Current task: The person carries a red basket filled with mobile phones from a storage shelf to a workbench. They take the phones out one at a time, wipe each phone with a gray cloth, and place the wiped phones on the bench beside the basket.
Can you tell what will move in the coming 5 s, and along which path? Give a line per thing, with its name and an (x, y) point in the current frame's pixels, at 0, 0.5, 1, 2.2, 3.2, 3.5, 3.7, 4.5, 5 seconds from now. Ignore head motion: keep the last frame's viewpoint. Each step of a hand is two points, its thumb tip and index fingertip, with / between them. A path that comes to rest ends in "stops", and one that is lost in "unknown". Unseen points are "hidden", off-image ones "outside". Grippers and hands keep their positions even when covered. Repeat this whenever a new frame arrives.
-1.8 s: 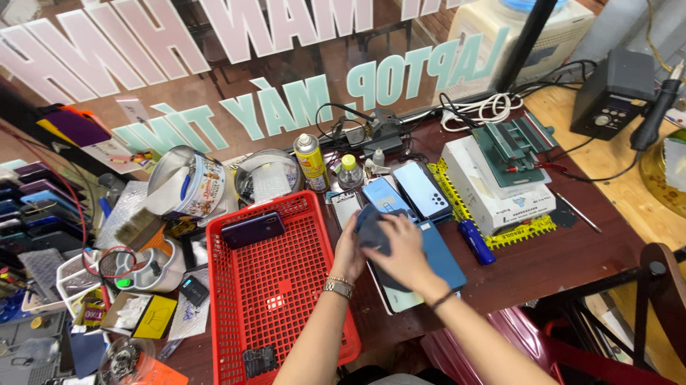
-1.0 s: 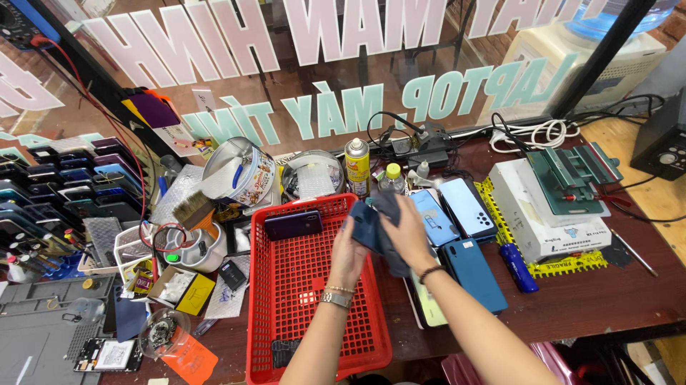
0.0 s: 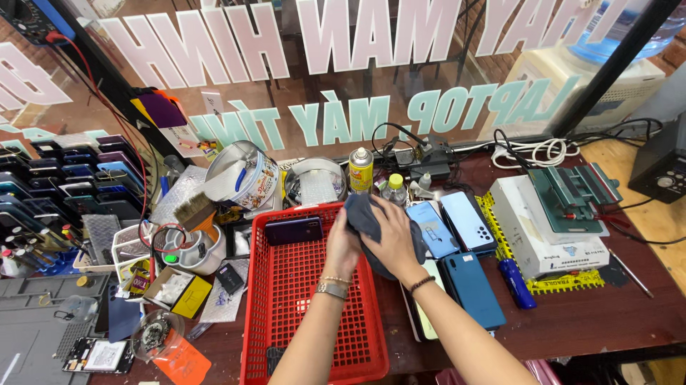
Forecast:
gray cloth: (375, 227) (395, 312) (400, 312) (404, 320) (498, 269) (490, 265) (485, 267) (483, 277) (458, 287)
dark blue phone: (358, 212) (339, 219) (325, 249) (297, 238) stops
pale green phone with sticker: (431, 305) (431, 305) (431, 305) (431, 305) (438, 305) (429, 298) (427, 296) (432, 282) (441, 272)
left hand: (340, 209)/(354, 200) (300, 205)/(316, 202) (298, 253)/(305, 254) (355, 256)/(358, 251) (421, 290)/(400, 271) (408, 283)/(394, 268) (408, 279)/(395, 261) (437, 302)/(401, 251) (432, 277)/(406, 239)
right hand: (363, 236)/(370, 206) (386, 277)/(391, 271) (349, 250)/(347, 245) (395, 291)/(394, 273) (524, 270)/(526, 255) (514, 263)/(515, 247) (506, 259)/(507, 244) (496, 259)/(493, 246) (440, 259)/(443, 244)

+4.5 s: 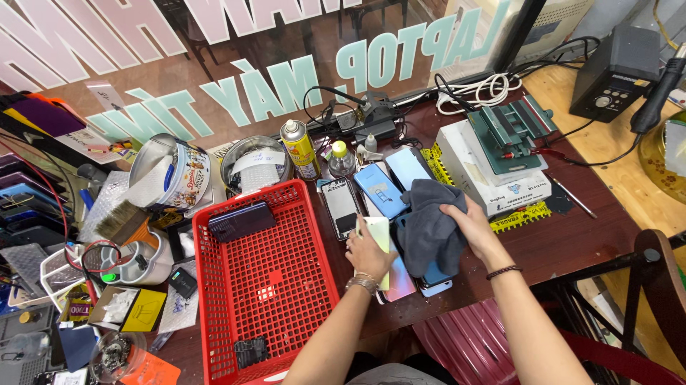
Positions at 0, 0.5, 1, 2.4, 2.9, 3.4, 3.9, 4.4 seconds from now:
gray cloth: (432, 227) (407, 242) (429, 254) (377, 209) (352, 204) (377, 191) (367, 200) (385, 211)
pale green phone with sticker: (377, 244) (376, 234) (372, 241) (382, 241) (347, 212) (361, 192) (368, 237) (366, 191)
yellow gradient phone: hidden (383, 235) (398, 242) (384, 263) stops
left hand: (396, 258)/(355, 215) (385, 236)/(358, 202) (377, 238)/(364, 212) (360, 208)/(374, 209) (335, 189)/(362, 182) (346, 184)/(365, 182) (377, 217)/(382, 204) (366, 189)/(365, 179)
right hand: (443, 207)/(441, 194) (387, 217)/(392, 201) (402, 221)/(401, 212) (392, 212)/(387, 186) (359, 223)/(353, 198) (370, 212)/(369, 189) (372, 180)/(376, 172) (387, 214)/(388, 184)

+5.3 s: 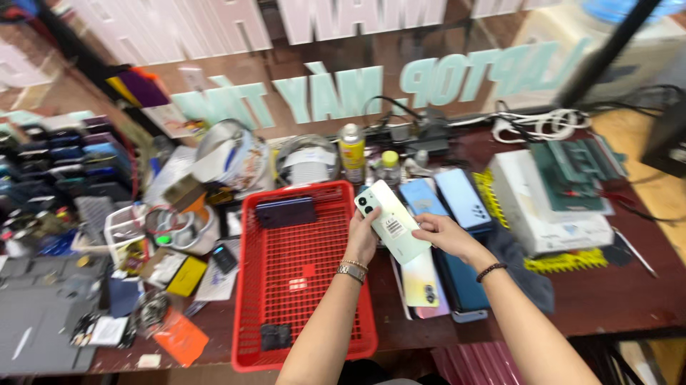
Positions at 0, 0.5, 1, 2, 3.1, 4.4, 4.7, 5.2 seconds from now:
gray cloth: (522, 273) (522, 273) (522, 273) (522, 273) (467, 222) (496, 220) (480, 230) (488, 225)
pale green phone with sticker: (392, 221) (290, 221) stops
yellow gradient phone: (420, 280) (420, 280) (420, 280) (420, 280) (465, 271) (461, 210) (450, 196) (477, 228)
left hand: (378, 209)/(375, 200) (296, 238)/(289, 234) (297, 237)/(287, 231) (418, 259)/(395, 244) (448, 214)/(468, 220) (426, 179)/(457, 180) (416, 177)/(447, 176) (442, 193)/(472, 195)
right hand: (411, 233)/(405, 228) (323, 216)/(316, 212) (314, 217)/(309, 209) (464, 236)/(471, 226) (457, 234)/(468, 218) (489, 215)/(496, 195) (462, 251)/(461, 230) (475, 219)/(477, 197)

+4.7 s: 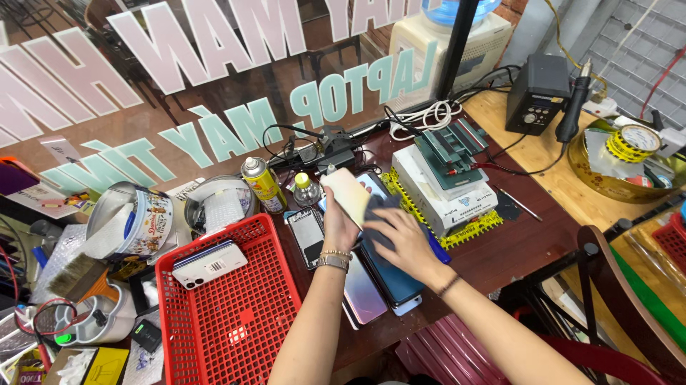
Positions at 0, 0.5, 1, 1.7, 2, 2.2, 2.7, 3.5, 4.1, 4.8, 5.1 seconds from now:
gray cloth: (382, 219) (385, 213) (380, 187) (417, 239) (428, 259) stops
yellow gradient phone: (348, 197) (377, 218) (387, 238) (353, 208) (341, 226) (306, 227) (225, 247) (207, 272) stops
left hand: (324, 188)/(353, 179) (350, 196)/(377, 190) (371, 200)/(397, 216) (352, 203)/(345, 195) (346, 231)/(343, 218) (311, 238)/(309, 224) (238, 250)/(241, 245) (241, 303)/(231, 272) (245, 304)/(236, 281) (277, 256)/(276, 257) (339, 263)/(338, 265)
right hand: (377, 242)/(371, 224) (379, 211)/(375, 191) (377, 180)/(379, 162) (411, 234)/(418, 214) (373, 207)/(367, 187) (320, 220)/(313, 209) (262, 251)/(263, 248) (247, 264)/(244, 256) (250, 256)/(249, 243) (321, 230)/(326, 228) (353, 278)/(372, 260)

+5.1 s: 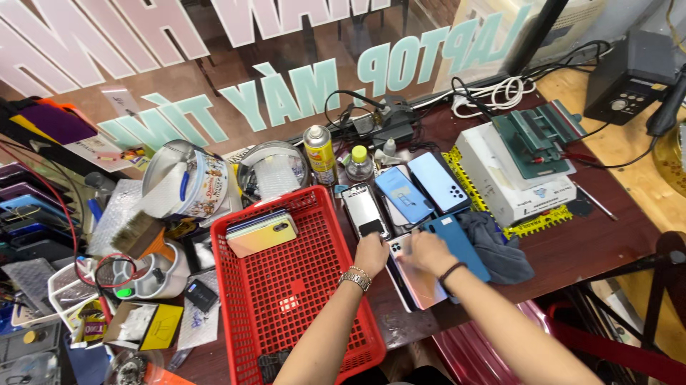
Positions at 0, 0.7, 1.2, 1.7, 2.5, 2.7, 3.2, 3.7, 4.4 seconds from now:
gray cloth: (496, 249) (496, 249) (496, 249) (496, 249) (475, 233) (487, 224) (472, 201) (431, 196) (479, 208)
pink-blue gradient phone: (418, 273) (407, 257) (405, 272) (402, 267) (418, 223) (427, 224) (444, 227) (419, 210) (430, 219)
left hand: (384, 240)/(382, 241) (381, 238)/(377, 235) (376, 250)/(367, 243) (375, 241)/(363, 239) (383, 205)/(412, 205) (397, 203)/(426, 205) (415, 205)/(444, 207) (400, 196)/(426, 191) (414, 213)/(416, 200)
right hand: (399, 256)/(419, 240) (401, 236)/(407, 226) (395, 257)/(390, 235) (387, 243)/(385, 229) (478, 258)/(473, 236) (481, 226)/(484, 205) (458, 197)/(467, 179) (428, 210)/(434, 188) (472, 211)/(482, 192)

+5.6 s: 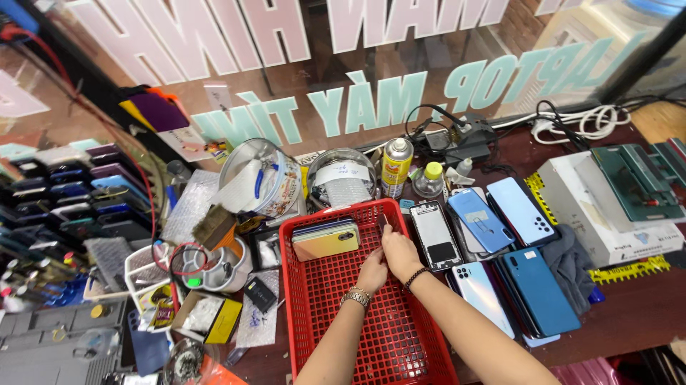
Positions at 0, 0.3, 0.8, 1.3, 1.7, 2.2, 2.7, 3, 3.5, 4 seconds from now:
gray cloth: (571, 265) (571, 265) (571, 265) (556, 257) (547, 259) (553, 263) (555, 248) (574, 239) (584, 248) (565, 281)
pink-blue gradient phone: (384, 226) (391, 223) (398, 249) stops
pearly light blue phone: (482, 299) (482, 299) (482, 299) (471, 298) (470, 267) (534, 258) (540, 255) (563, 252) (548, 258) (514, 252)
left hand: (384, 260)/(387, 243) (393, 256)/(395, 246) (435, 250)/(433, 246) (454, 279)/(432, 273) (436, 242)/(449, 244) (485, 222)/(519, 228) (524, 246)/(525, 224) (512, 218)/(530, 215) (518, 221)/(534, 226) (478, 229)/(480, 222)
right hand: (392, 242)/(391, 235) (390, 239)/(391, 236) (477, 226)/(483, 217) (537, 273)/(562, 255) (547, 260)/(553, 254) (518, 271)/(520, 240) (543, 222)/(542, 205) (562, 211)/(563, 195) (552, 260)/(559, 223) (533, 251)/(538, 237)

